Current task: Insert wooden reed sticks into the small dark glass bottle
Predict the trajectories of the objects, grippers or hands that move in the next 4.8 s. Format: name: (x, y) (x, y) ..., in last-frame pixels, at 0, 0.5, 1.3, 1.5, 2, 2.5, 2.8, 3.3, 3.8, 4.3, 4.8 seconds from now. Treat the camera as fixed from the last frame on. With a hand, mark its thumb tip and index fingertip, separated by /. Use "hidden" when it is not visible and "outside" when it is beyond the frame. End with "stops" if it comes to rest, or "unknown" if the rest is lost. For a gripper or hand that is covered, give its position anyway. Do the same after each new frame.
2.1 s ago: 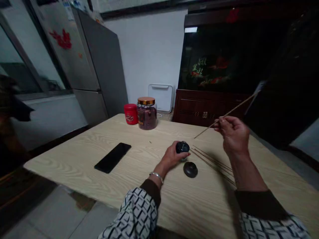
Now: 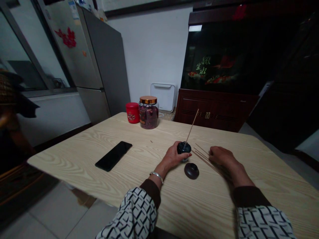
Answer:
wooden reed stick: (217, 161) (219, 125) (198, 126) (196, 130) stops
wooden reed stick: hidden hidden hidden hidden (213, 165) (214, 166) (215, 160) (218, 120) (212, 119) (199, 125) (199, 125)
right hand: (212, 157)/(211, 157) (220, 125)/(221, 124) (198, 130)/(200, 128) (202, 136)/(202, 136) (210, 162)/(210, 162) (210, 160)/(209, 162) (211, 154)/(211, 157) (216, 122)/(218, 121) (209, 120)/(211, 120) (210, 160)/(210, 161) (214, 164)/(212, 165)

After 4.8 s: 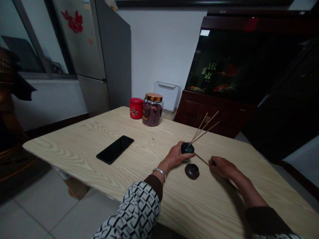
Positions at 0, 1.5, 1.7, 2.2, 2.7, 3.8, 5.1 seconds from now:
wooden reed stick: (217, 170) (202, 128) stops
wooden reed stick: hidden hidden (214, 171) (217, 172) (234, 141) (203, 130) (206, 131)
right hand: (213, 167)/(211, 167) (195, 138)/(196, 138) (208, 147)/(207, 148) (212, 164)/(211, 167) (238, 140)/(238, 141) (198, 139)/(199, 140) (214, 167)/(214, 170)

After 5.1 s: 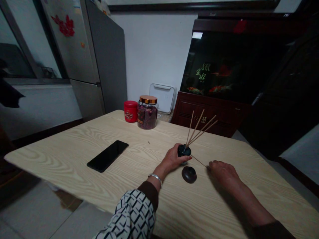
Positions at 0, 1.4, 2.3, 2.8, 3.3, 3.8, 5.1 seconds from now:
small dark glass bottle: (184, 153) (184, 153) (183, 153) (182, 145) (184, 139) stops
wooden reed stick: (190, 129) (190, 129) (187, 127) (185, 122) (186, 117) hidden (186, 117)
wooden reed stick: (215, 173) (217, 122) (193, 128) hidden hidden hidden hidden
bunch of wooden reed sticks: hidden hidden (192, 126) (190, 120) (191, 116) stops
left hand: (190, 158)/(184, 147) (191, 158)/(184, 148) (191, 161)/(183, 144) (179, 155)/(174, 141) (178, 152)/(177, 146) (207, 75)/(204, 44) (177, 141)/(174, 134)
right hand: (211, 169)/(211, 171) (205, 130)/(207, 128) (186, 148)/(190, 141) (183, 146)/(184, 138) (188, 144)/(189, 146) (299, 72)/(287, 39) (183, 136)/(189, 129)

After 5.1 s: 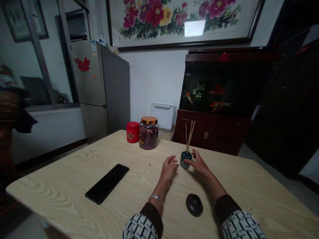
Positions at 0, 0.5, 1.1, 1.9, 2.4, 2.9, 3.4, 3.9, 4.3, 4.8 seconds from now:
small dark glass bottle: (186, 159) (185, 171) (184, 174) (185, 176) (184, 175) (183, 175) (183, 175) (184, 176) (183, 175) hidden
round dark brown lid: (194, 204) (194, 204) (194, 204) (202, 188) (188, 162) (188, 162) (188, 162) (188, 165) stops
wooden reed stick: (186, 137) (185, 145) hidden hidden hidden hidden hidden hidden hidden hidden
bunch of wooden reed sticks: (190, 136) (192, 145) (218, 170) (217, 190) stops
left hand: (178, 163)/(176, 156) (189, 182)/(185, 163) (188, 185)/(186, 168) stops
right hand: (185, 158)/(191, 149) (183, 164)/(182, 160) (218, 172)/(220, 177) (195, 196)/(191, 178) (185, 164)/(190, 161) (186, 168)/(183, 160) (188, 169)/(181, 158) (180, 156)/(183, 148) (185, 152)/(190, 144) (185, 166)/(183, 152)

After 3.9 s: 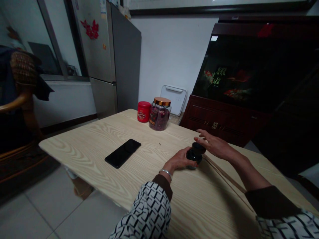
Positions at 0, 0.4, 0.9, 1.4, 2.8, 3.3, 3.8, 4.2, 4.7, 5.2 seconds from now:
small dark glass bottle: (194, 157) (193, 157) hidden hidden (201, 164) (201, 164) (196, 158) stops
round dark brown lid: (198, 149) (198, 149) (198, 149) (198, 148) (205, 151) (205, 151) (198, 148) (197, 147) (197, 148) (207, 137)
right hand: (194, 139)/(196, 132) (201, 136)/(204, 129) (198, 148)/(196, 136) (196, 152)/(193, 143) (256, 132)/(243, 159) (212, 138)/(210, 148) (198, 154)/(194, 144) (194, 147)/(197, 145) (198, 159)/(190, 138) (205, 145)/(204, 133)

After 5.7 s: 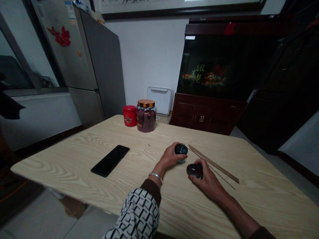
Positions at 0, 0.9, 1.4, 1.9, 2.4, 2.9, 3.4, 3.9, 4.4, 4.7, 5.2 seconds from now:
wooden reed stick: (217, 173) (208, 141) (202, 126) (193, 129) (190, 130) stops
wooden reed stick: hidden hidden hidden hidden hidden hidden (213, 157) (211, 125) (192, 131) stops
right hand: (191, 176)/(195, 165) (208, 139)/(208, 141) (199, 128)/(200, 126) (189, 135)/(190, 134) (204, 151)/(204, 152) (204, 157)/(204, 157) (206, 151)/(207, 152) (214, 122)/(216, 123) (189, 133)/(190, 135) (198, 147)/(200, 148) (203, 156)/(202, 156)

